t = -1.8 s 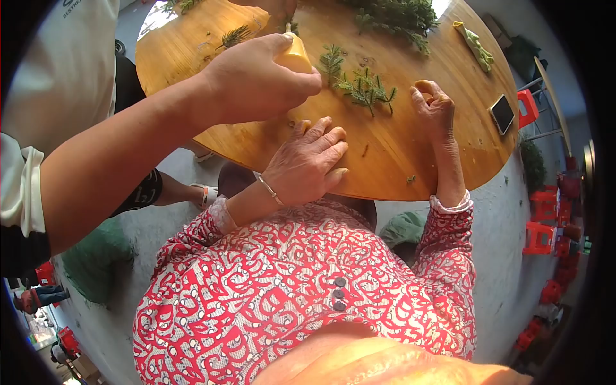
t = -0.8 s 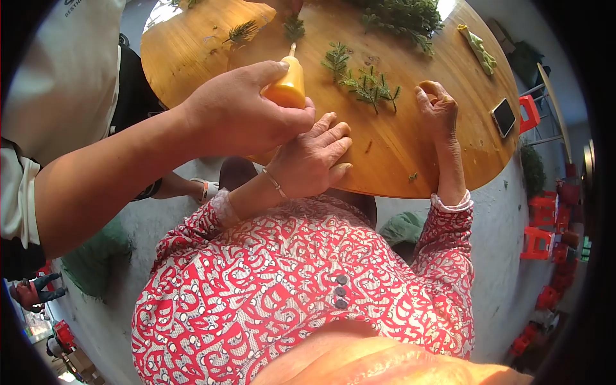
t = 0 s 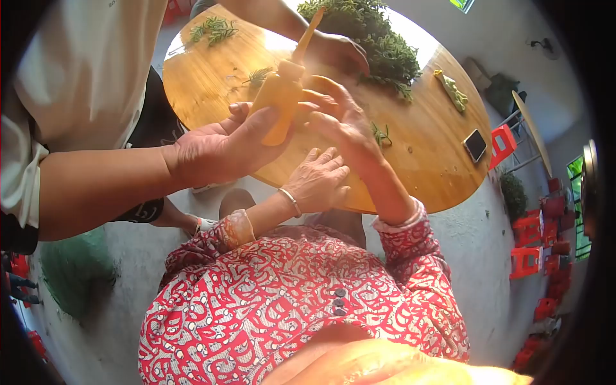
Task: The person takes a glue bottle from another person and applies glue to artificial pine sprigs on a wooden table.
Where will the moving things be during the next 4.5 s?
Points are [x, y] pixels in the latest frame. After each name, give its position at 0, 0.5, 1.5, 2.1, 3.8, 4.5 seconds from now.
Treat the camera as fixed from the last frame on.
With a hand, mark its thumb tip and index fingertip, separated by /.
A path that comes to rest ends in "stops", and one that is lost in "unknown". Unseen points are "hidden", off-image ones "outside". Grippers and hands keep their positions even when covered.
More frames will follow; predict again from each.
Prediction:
small bunch of pine sprigs: [379, 136] [379, 136] [364, 117] [346, 114] [464, 256] hidden
left hand: [344, 190]/[344, 171] [357, 174]/[355, 160] [360, 188]/[363, 165] [361, 197]/[363, 174] [332, 178]/[340, 165] [259, 178]/[260, 162]
right hand: [308, 116]/[311, 80] [352, 134]/[364, 116] [364, 139]/[382, 104] [334, 134]/[339, 94] [480, 219]/[482, 216] [436, 257]/[443, 258]

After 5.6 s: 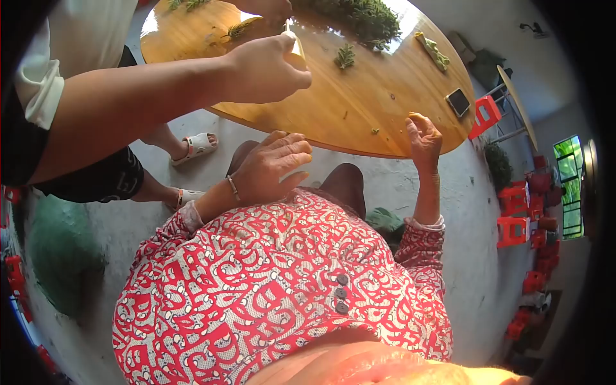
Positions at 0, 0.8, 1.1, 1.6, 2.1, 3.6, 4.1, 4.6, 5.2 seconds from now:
yellow glue squeeze bottle: [295, 56] [295, 56] [295, 56] [295, 56] [295, 56] [295, 56] [357, 89] [439, 106] [410, 86]
left hand: [302, 175]/[310, 160] [319, 186]/[324, 168] [326, 193]/[326, 176] [326, 186]/[327, 171] [325, 178]/[327, 164] [325, 169]/[341, 152] [298, 81]/[331, 88] [308, 118]/[325, 95] [323, 58]/[362, 49]
right hand: [408, 120]/[410, 114] [419, 124]/[423, 118] [426, 130]/[431, 123] unknown

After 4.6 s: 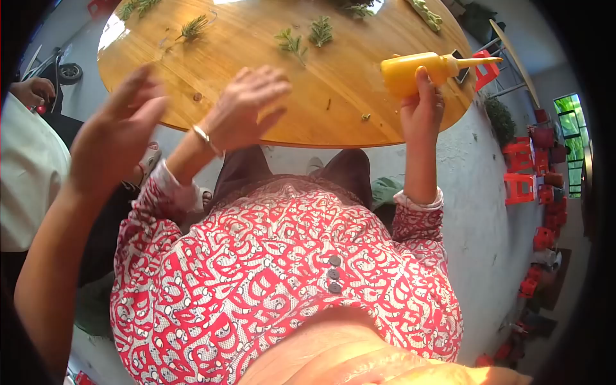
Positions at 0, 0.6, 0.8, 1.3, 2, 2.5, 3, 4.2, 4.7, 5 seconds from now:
yellow glue squeeze bottle: [414, 73] [384, 56] [383, 58] [424, 72] stops
pair of pine sprigs: [306, 38] [302, 43] [297, 46] [286, 32] [392, 119] [383, 169] [386, 213] hidden hidden hidden
left hand: [278, 110]/[289, 84] [287, 44]/[325, 26] [284, 51]/[304, 41] [270, 42]/[270, 33] [362, 129]/[372, 111] [369, 154]/[392, 143] [342, 154]/[365, 138] [248, 24]/[274, 21] outside/[275, 9] outside/[303, 0]
right hand: [420, 67]/[416, 61] [373, 57]/[383, 47] [368, 60]/[380, 50] [399, 113]/[414, 97] [381, 116]/[374, 100] [394, 167]/[389, 159] [399, 222]/[399, 225] [467, 138]/[469, 130] [511, 163]/[495, 118] [476, 125]/[477, 110]

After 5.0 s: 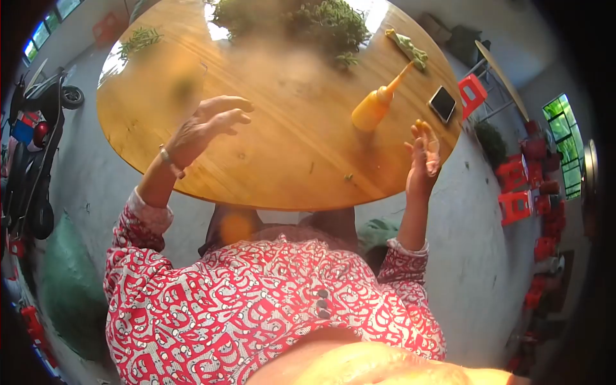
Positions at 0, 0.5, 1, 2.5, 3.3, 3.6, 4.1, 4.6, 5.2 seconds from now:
handful of pine sprigs: hidden [299, 14] [293, 32] [261, 98] stops
green pine sprig: hidden hidden hidden [290, 140] [299, 157] [300, 161] [293, 163] [300, 159] [304, 151]
left hand: [236, 111]/[248, 103] [292, 43]/[311, 15] [283, 47]/[283, 44] [271, 133]/[286, 114] [279, 158]/[290, 148] [279, 164]/[289, 156] [275, 154]/[283, 148] [284, 155]/[295, 142] [282, 153]/[287, 145]
right hand: [422, 140]/[423, 124] [386, 146]/[396, 129] [377, 145]/[385, 129] [298, 153]/[298, 142] [320, 165]/[316, 158] [320, 169]/[316, 160] [316, 169]/[313, 160] [319, 168]/[320, 162] [373, 148]/[394, 127]

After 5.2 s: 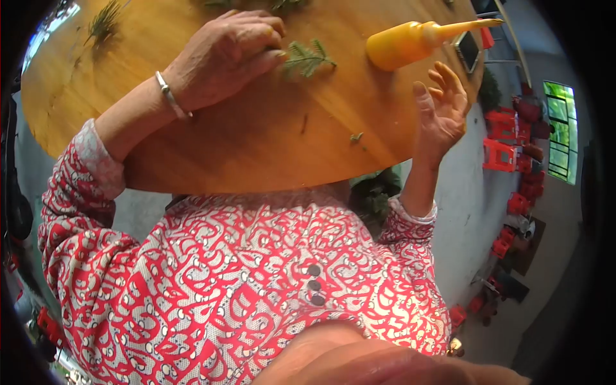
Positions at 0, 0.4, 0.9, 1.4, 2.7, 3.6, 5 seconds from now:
yellow glue squeeze bottle: [400, 45] [402, 44] [403, 53] [395, 108] [368, 108] [384, 111] [459, 166]
green pine sprig: [308, 59] [308, 59] [297, 51] [295, 38] [294, 55] [296, 54] [316, 57]
left hand: [271, 57]/[281, 45] [266, 40]/[274, 22] [260, 56]/[275, 41] [263, 47]/[272, 31] [269, 61]/[275, 51] [270, 57]/[280, 43] outside/[373, 3]
right hand: [407, 82]/[439, 67] [385, 51]/[417, 26] [376, 60]/[402, 38] [374, 118]/[395, 80] [367, 119]/[368, 76] [378, 125]/[379, 85] [399, 122]/[397, 81]

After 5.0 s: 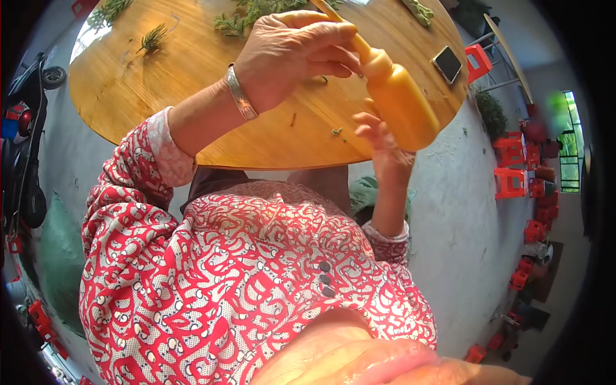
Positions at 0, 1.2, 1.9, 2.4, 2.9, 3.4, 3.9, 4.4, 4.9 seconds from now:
yellow glue squeeze bottle: [400, 106] [448, 115] [427, 109] [428, 113] [428, 112] [438, 123] [436, 122] [458, 131] [456, 132]
green pine sprig: [318, 79] [318, 79] [323, 86] [326, 88] [327, 88] [328, 88] [326, 90] [335, 91] [339, 93]
green pine sprig: hidden hidden [244, 43] [244, 43] [244, 43] [244, 43] [244, 43] [244, 43] [233, 36]
left hand: [337, 28]/[351, 33] [291, 74]/[307, 67] [306, 90]/[316, 77] [306, 92]/[316, 80] [306, 91]/[318, 79] [307, 92]/[318, 80] [300, 93]/[315, 79] [317, 103]/[322, 84] [221, 38]/[235, 26]
right hand: [388, 128]/[385, 98] [444, 109]/[426, 85] [399, 106]/[394, 84] [400, 110]/[396, 88] [396, 110]/[394, 90] [411, 119]/[407, 99] [409, 118]/[406, 99] [444, 126]/[433, 101] [443, 130]/[429, 101]

